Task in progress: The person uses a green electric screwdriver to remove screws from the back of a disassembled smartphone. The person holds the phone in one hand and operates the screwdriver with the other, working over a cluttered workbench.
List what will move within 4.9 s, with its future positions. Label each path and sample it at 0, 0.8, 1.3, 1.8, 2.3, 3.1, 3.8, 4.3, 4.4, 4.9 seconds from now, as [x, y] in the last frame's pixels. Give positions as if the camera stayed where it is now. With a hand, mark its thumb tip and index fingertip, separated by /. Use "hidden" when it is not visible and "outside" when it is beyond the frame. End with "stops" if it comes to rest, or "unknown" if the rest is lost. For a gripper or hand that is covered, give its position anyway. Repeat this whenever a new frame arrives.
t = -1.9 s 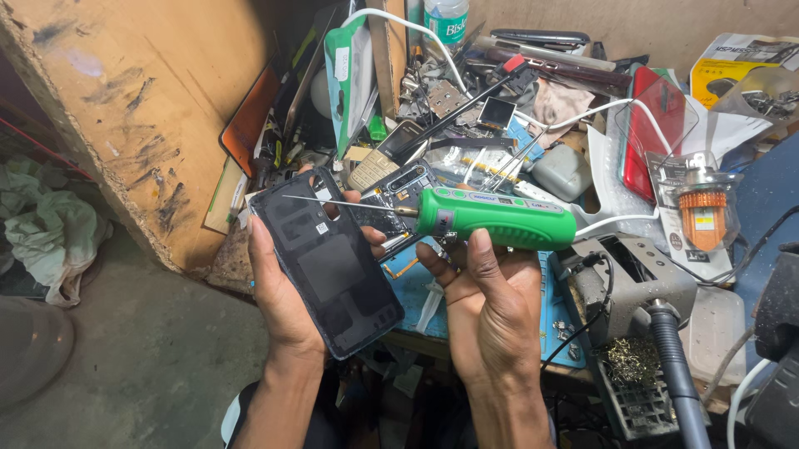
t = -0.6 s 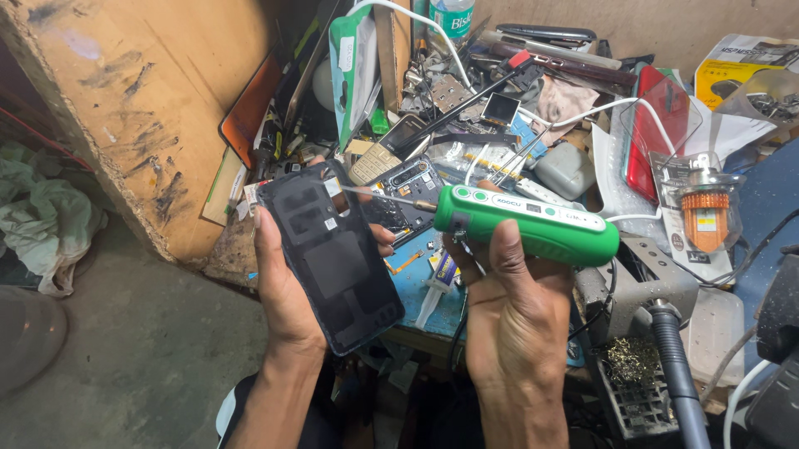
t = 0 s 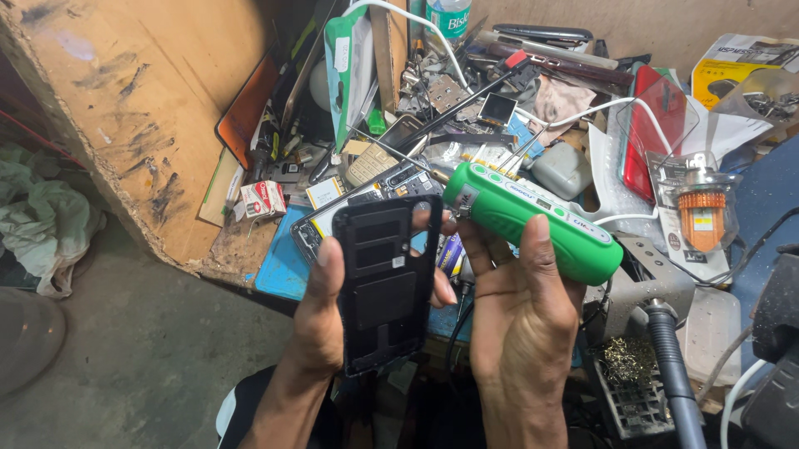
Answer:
black phone back cover: [385, 282] [415, 296] [371, 271] [376, 271] [344, 257] [336, 262] [320, 257] stops
green electric screwdriver: [533, 224] [577, 229] [592, 234] [604, 233] [537, 221] [531, 227] [561, 231] stops
left hand: [317, 246]/[424, 217] [384, 220]/[464, 242] [318, 199]/[400, 207] [325, 195]/[413, 194] [248, 196]/[360, 160] [239, 215]/[361, 175] [221, 224]/[320, 166] [217, 219]/[313, 169] [217, 219]/[312, 168] [226, 216]/[320, 169]
right hand: [543, 227]/[536, 191] [557, 231]/[608, 212] [558, 225]/[619, 211] [571, 229]/[633, 209] [530, 226]/[548, 189] [494, 234]/[509, 187] [491, 229]/[525, 187] [487, 240]/[556, 199] [483, 240]/[568, 194] [480, 239]/[562, 185]

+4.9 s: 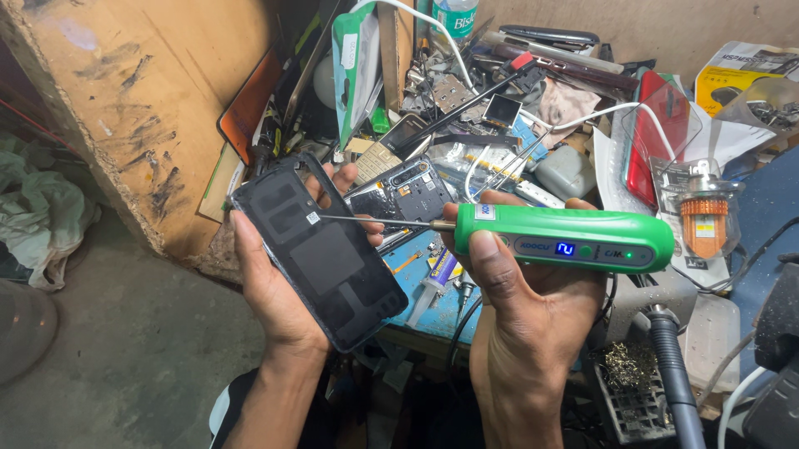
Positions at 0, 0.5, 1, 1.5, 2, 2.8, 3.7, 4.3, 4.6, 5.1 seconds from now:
black phone back cover: [320, 253] [326, 252] [337, 256] [336, 255] [338, 261] [288, 249] [305, 243] [316, 225] [321, 207] [385, 221]
green electric screwdriver: [563, 238] [555, 233] [552, 251] [531, 255] [478, 251] [386, 287] [408, 330] [416, 345] [421, 354] [470, 312]
left hand: [228, 213]/[324, 168] [243, 211]/[334, 170] [256, 206]/[337, 170] [257, 205]/[336, 167] [315, 221]/[316, 164] [304, 207]/[276, 151] [228, 203]/[310, 165] [233, 200]/[305, 156] [216, 198]/[263, 139] [336, 215]/[317, 197]
right hand: [483, 242]/[565, 190] [464, 241]/[517, 195] [449, 252]/[555, 209] [432, 258]/[517, 211] [420, 264]/[463, 216] [374, 322]/[388, 247] [404, 271]/[379, 269] [398, 286]/[382, 262] [403, 292]/[380, 271] [453, 254]/[467, 219]

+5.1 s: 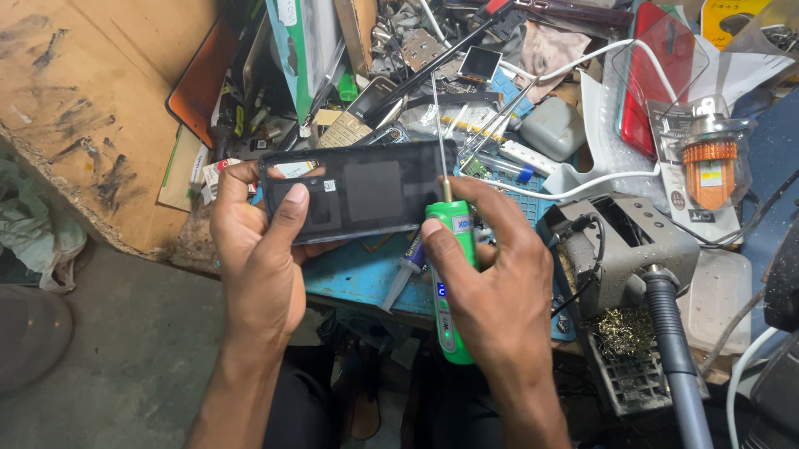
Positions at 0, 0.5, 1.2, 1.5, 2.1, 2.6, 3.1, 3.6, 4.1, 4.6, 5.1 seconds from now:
black phone back cover: [358, 191] [340, 173] [344, 175] [341, 174] [343, 177] stops
green electric screwdriver: [454, 282] [385, 331] [369, 337] [371, 336] [363, 344] [359, 348] [355, 353] [355, 353] [361, 351] [363, 353] [374, 352]
left hand: [303, 189]/[281, 171] [296, 185]/[271, 148] [291, 187]/[277, 149] [285, 185]/[274, 147] [275, 184]/[275, 146] [270, 187]/[271, 148] [253, 185]/[278, 146] [250, 186]/[278, 148] stops
right hand: [430, 220]/[445, 179] [348, 282]/[336, 211] [336, 290]/[329, 224] [335, 288]/[329, 217] [326, 295]/[321, 216] [321, 303]/[316, 220] [313, 309]/[308, 230] [315, 308]/[311, 226] [319, 307]/[318, 223] [320, 313]/[317, 231] [327, 317]/[324, 236]

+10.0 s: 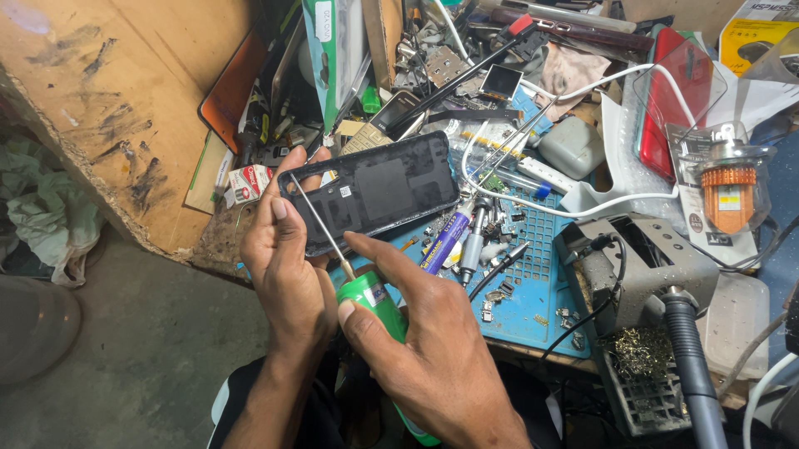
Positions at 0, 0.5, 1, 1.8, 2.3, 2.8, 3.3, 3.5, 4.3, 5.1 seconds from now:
green electric screwdriver: [390, 357] [388, 358] [390, 358] [386, 360] [398, 351] [391, 354] [411, 343] [414, 342] [431, 334] [439, 332]
right hand: [349, 313]/[356, 235] [347, 313]/[352, 241] [347, 310]/[354, 235] [344, 314]/[353, 241] [365, 301]/[376, 238] [354, 304]/[360, 237] [377, 285]/[395, 222] [376, 285]/[393, 217] [401, 276]/[414, 221] [404, 263]/[419, 202]

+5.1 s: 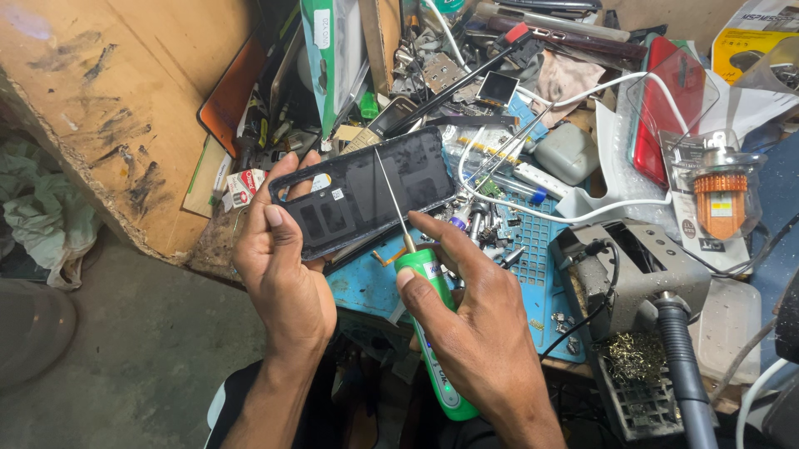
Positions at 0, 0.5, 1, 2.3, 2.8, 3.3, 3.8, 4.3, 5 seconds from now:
green electric screwdriver: [437, 334] [443, 331] [445, 330] [457, 326] [458, 326] [456, 329] [453, 330] [453, 330] [428, 344]
right hand: [402, 266]/[417, 206] [414, 274]/[429, 223] [415, 273]/[427, 222] [428, 264]/[437, 216] [433, 270]/[444, 221] [419, 264]/[431, 205] [425, 272]/[437, 223] [419, 267]/[431, 211] [392, 287]/[390, 218]

